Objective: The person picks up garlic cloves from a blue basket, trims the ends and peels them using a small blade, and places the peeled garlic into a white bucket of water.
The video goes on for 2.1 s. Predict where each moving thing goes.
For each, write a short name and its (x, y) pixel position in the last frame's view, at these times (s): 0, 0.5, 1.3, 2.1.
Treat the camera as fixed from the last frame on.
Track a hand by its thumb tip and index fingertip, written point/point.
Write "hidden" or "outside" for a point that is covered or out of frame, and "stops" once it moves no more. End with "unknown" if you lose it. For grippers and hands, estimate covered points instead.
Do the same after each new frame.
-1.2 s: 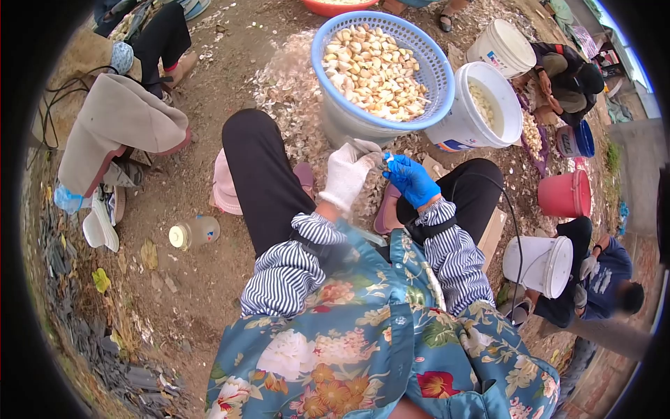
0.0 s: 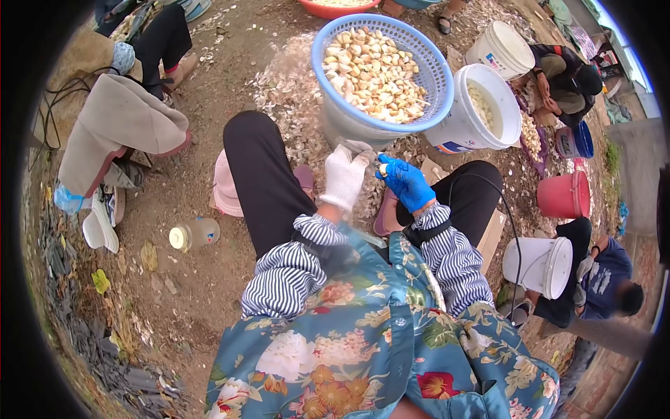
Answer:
small metal blade: (358, 153) (344, 143) (367, 153) (366, 152)
left hand: (370, 153)/(367, 149) (359, 150)/(359, 152) (382, 166)/(378, 160) (378, 161)/(379, 161)

